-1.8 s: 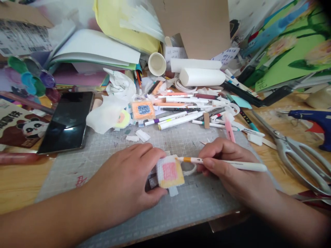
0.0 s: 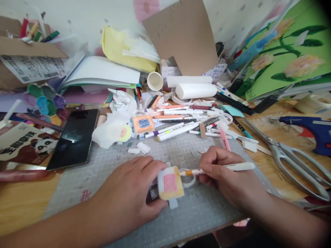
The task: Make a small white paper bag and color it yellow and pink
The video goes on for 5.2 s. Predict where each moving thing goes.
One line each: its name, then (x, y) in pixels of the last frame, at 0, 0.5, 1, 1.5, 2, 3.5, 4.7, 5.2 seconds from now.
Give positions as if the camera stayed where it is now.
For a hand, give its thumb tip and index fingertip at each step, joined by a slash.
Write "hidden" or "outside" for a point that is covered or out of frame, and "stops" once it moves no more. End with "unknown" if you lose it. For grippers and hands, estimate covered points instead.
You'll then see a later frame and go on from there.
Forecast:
white marker with yellow band: (217, 169) (222, 168) (224, 179) (226, 177) (225, 184) (216, 174) (217, 171) (221, 174)
left hand: (159, 196)/(167, 172) (158, 194)/(166, 172) (161, 197)/(166, 171) (154, 187)/(173, 166) (156, 183)/(166, 161) (161, 192)/(168, 165) (160, 190)/(167, 166) (158, 189)/(167, 166)
right hand: (199, 164)/(205, 172) (206, 162)/(211, 169) (204, 173)/(211, 179) (209, 172)/(209, 172) (204, 182)/(208, 188) (198, 170)/(205, 177) stops

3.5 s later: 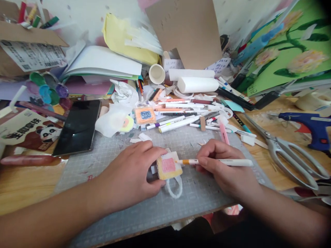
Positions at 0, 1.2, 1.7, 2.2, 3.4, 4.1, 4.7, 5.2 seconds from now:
white marker with yellow band: (214, 162) (215, 159) (218, 162) (217, 161) (213, 155) (220, 159) (214, 160) (212, 159)
left hand: (161, 178)/(168, 155) (160, 177)/(168, 156) (159, 176)/(167, 155) (159, 178)/(167, 156) (158, 174)/(168, 156) (167, 187)/(158, 153) (159, 178)/(161, 159) (157, 180)/(162, 160)
right hand: (197, 159)/(203, 164) (198, 156)/(203, 162) (198, 156)/(203, 163) (199, 156)/(204, 162) (200, 151)/(204, 157) (205, 154)/(210, 160) (198, 157)/(203, 163) (195, 157)/(201, 163)

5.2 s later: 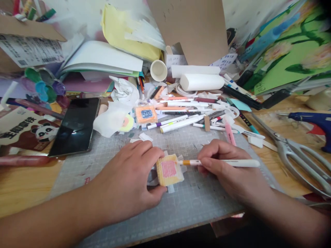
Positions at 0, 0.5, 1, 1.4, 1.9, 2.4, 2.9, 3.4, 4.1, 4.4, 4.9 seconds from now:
white marker with yellow band: (219, 163) (215, 161) (220, 170) (220, 169) (220, 164) (218, 158) (216, 156) (216, 156) (224, 165) (226, 171) (224, 169)
right hand: (200, 160)/(206, 167) (198, 157)/(204, 164) (199, 166)/(207, 174) (199, 165)/(206, 173) (199, 158)/(205, 167) (201, 155)/(206, 162) (200, 154)/(205, 161) (200, 152)/(203, 158) (205, 161)/(211, 169) (206, 166)/(213, 174) (205, 168)/(213, 176)

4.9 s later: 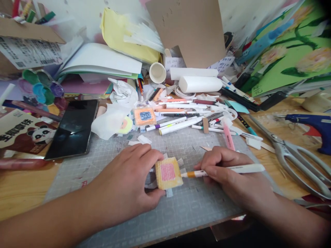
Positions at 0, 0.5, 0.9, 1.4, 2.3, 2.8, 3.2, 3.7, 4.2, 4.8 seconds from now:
white marker with yellow band: (222, 172) (223, 174) (223, 177) (220, 180) (226, 172) (226, 172) (226, 173) (223, 165) (220, 161) (206, 156)
right hand: (204, 170)/(212, 179) (203, 171)/(210, 181) (201, 172)/(210, 183) (199, 178)/(207, 187) (204, 167)/(209, 174) (204, 167)/(210, 175) (207, 168)/(213, 177) (204, 158)/(208, 166) (200, 156)/(205, 163) (186, 150)/(191, 158)

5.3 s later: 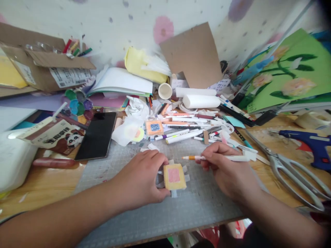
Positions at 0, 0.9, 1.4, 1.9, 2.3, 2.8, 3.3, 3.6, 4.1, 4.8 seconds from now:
white marker with yellow band: (216, 158) hidden hidden hidden outside outside hidden hidden hidden hidden
pink marker: (224, 140) (224, 140) (224, 140) (224, 140) (224, 140) (224, 140) (224, 157) (240, 146) (210, 157) (236, 168)

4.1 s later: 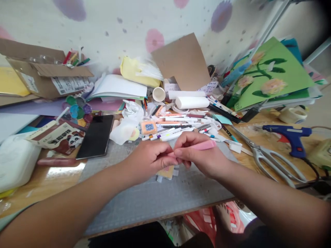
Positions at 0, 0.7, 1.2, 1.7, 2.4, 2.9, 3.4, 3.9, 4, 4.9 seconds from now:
pink marker: (194, 149) (217, 158) (203, 170) (200, 172) (202, 173) stops
left hand: (185, 159)/(170, 165) (156, 181)/(164, 158) (155, 170)/(172, 157) (156, 169)/(171, 161) stops
right hand: (171, 152)/(178, 155) (201, 163)/(204, 160) (188, 172)/(197, 173) (185, 175)/(194, 177) (187, 174)/(195, 177) (187, 173)/(194, 176) (187, 172)/(196, 176) stops

